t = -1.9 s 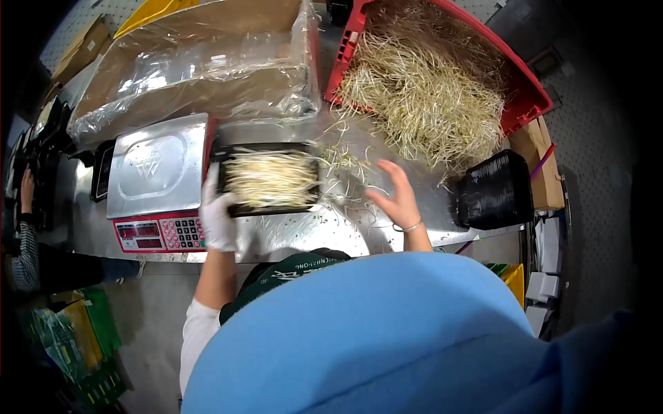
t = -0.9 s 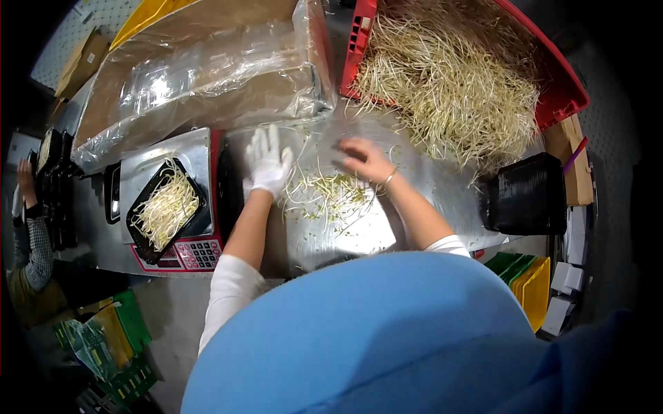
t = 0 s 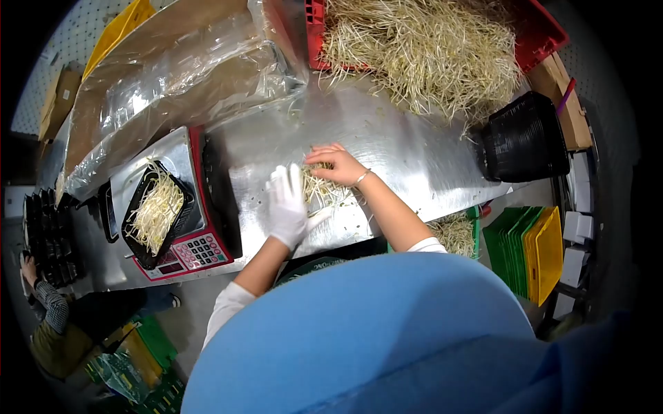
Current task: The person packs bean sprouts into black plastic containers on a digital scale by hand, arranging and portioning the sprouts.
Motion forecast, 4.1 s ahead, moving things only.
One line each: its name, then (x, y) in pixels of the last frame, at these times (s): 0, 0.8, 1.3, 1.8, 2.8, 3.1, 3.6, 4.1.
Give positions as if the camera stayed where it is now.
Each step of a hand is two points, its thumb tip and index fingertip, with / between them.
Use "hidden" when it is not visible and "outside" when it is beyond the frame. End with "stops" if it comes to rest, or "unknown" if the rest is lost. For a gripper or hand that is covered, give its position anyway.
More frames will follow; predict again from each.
red plastic crate of bean sprouts: (433, 29) (433, 29) (433, 29) (433, 29) (426, 7) (425, 6) (420, 15) (424, 25)
left hand: (329, 211)/(297, 170) (386, 185)/(392, 162) (349, 191)/(356, 171) (427, 228)/(446, 213) (305, 198)/(288, 173) (307, 198)/(287, 173) (313, 193)/(297, 166) (309, 195)/(294, 168)
right hand: (313, 176)/(310, 162) (406, 279)/(413, 270) (359, 247)/(360, 246) (376, 243)/(375, 239) unknown

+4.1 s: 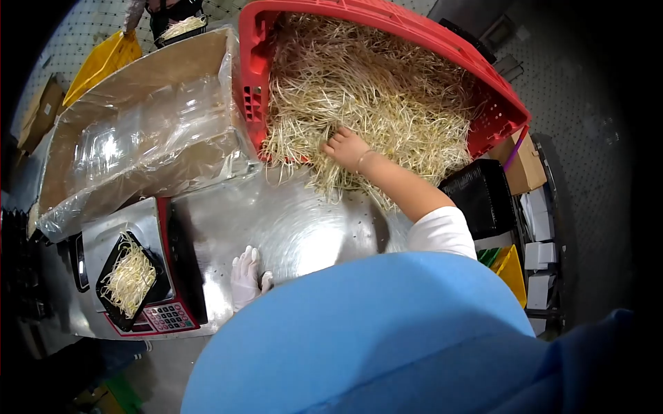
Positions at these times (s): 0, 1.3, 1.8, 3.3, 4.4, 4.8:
loose handful of bean sprouts: (337, 157) (302, 245) (221, 266) (215, 264) (220, 259) (218, 268)
left hand: (266, 275)/(253, 251) (307, 227)/(284, 212) (218, 255)/(219, 243) (200, 270)/(199, 257) (223, 263)/(193, 244) (203, 269)/(194, 255)
right hand: (340, 157)/(326, 147) (303, 237)/(316, 215) (341, 221)/(346, 201) (280, 260)/(276, 256) (319, 273)/(316, 253) (245, 280)/(230, 267)

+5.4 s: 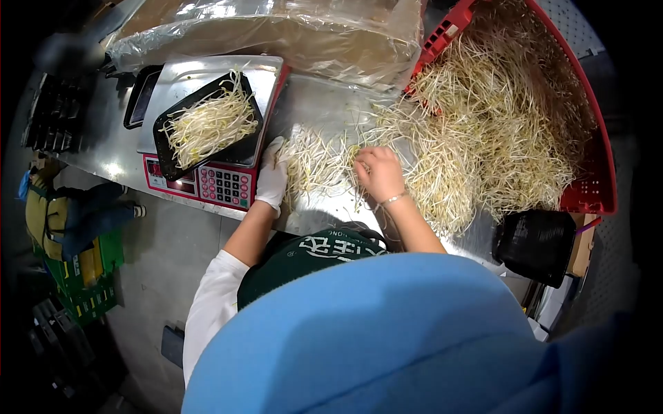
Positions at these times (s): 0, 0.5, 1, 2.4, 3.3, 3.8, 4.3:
loose handful of bean sprouts: (311, 161) (305, 170) (301, 173) (312, 161) (321, 148) (312, 150) (312, 150)
left hand: (283, 160)/(280, 143) (284, 162)/(281, 142) (285, 159)/(282, 141) (294, 157)/(288, 138) (303, 147)/(294, 120) (279, 159)/(275, 136) (294, 172)/(284, 145)
right hand: (355, 166)/(356, 162) (319, 141)/(317, 136) (331, 133)/(334, 130) (347, 186)/(341, 168) (361, 161)/(365, 144) (392, 206)/(395, 204) (356, 196)/(353, 178)

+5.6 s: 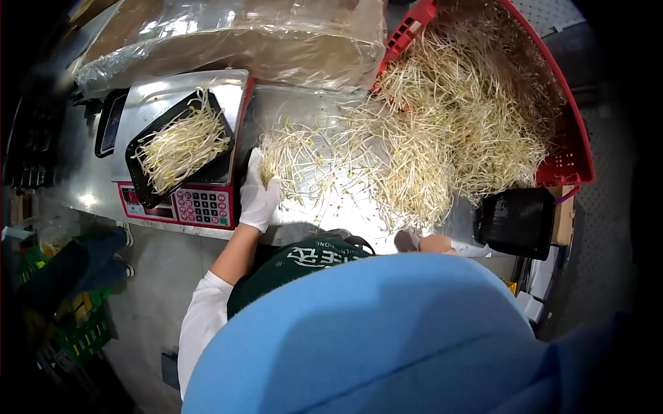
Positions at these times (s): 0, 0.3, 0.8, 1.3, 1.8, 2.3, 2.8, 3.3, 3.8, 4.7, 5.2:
loose handful of bean sprouts: (289, 158) (309, 146) (284, 147) stops
left hand: (274, 179)/(256, 153) (304, 156)/(280, 119) (342, 169)/(347, 136) (292, 196)/(300, 172) (290, 188)/(297, 167) (287, 182)/(291, 159) (280, 188)/(283, 166) (323, 175)/(336, 153) (257, 169)/(258, 135) (309, 203)/(318, 182) (287, 203)/(264, 173)
right hand: (408, 255)/(418, 247) (362, 129)/(372, 110) (343, 194)/(342, 190) (339, 134)/(345, 131) (441, 209)/(445, 209) (325, 176)/(336, 168) (429, 214)/(429, 214) (380, 197)/(378, 185) (370, 123)/(375, 117) (404, 184)/(407, 166) (297, 160)/(300, 154)

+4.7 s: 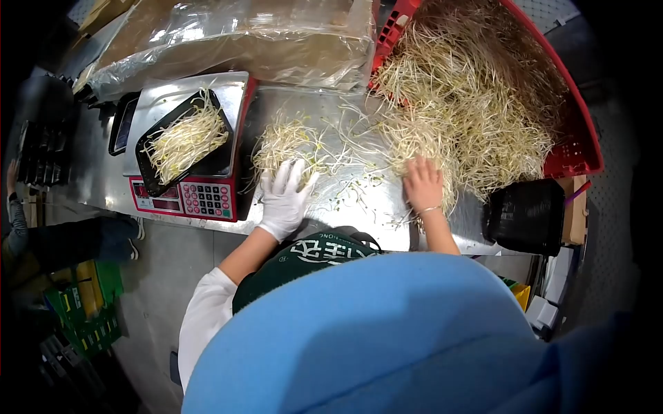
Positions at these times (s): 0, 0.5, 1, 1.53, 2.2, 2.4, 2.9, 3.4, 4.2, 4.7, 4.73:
loose handful of bean sprouts: hidden hidden hidden (433, 146) (361, 168) (361, 168) (372, 181) (351, 175) (329, 172) (321, 170) (317, 169)
left hand: (307, 195)/(315, 175) (286, 195)/(263, 166) (303, 166)/(300, 133) (319, 131)/(324, 121) (288, 170)/(286, 145) (293, 170)/(292, 143) (381, 189)/(395, 160) (298, 185)/(305, 162) (294, 166)/(288, 149) (296, 171)/(296, 154) (292, 170)/(291, 153)
right hand: (406, 179)/(408, 160) (298, 156)/(302, 151) (449, 250)/(459, 241) (445, 167)/(452, 150) (365, 215)/(375, 216) (366, 211)/(375, 214) (455, 239)/(473, 231) (430, 221)/(431, 217) (396, 182)/(403, 170) (396, 175)/(396, 159) (394, 175)/(399, 157)

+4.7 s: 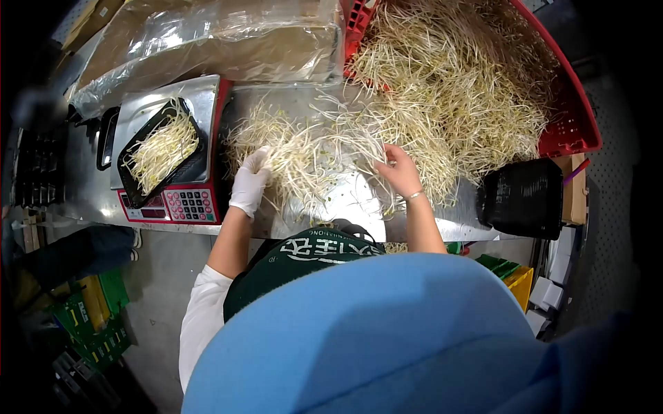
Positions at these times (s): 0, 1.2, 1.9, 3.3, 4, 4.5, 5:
loose handful of bean sprouts: hidden hidden hidden hidden (421, 134) (426, 125) (367, 166)
left hand: (271, 168)/(269, 151) (250, 169)/(241, 149) (280, 197)/(245, 155) (315, 209)/(316, 175) (352, 175)/(363, 139) (336, 206)/(350, 168) (314, 185)/(310, 161)
right hand: (376, 164)/(380, 146) (335, 162)/(339, 136) (393, 233)/(394, 219) (359, 216)/(366, 189) (416, 166)/(440, 135) (431, 156)/(444, 133) (404, 198)/(423, 173)

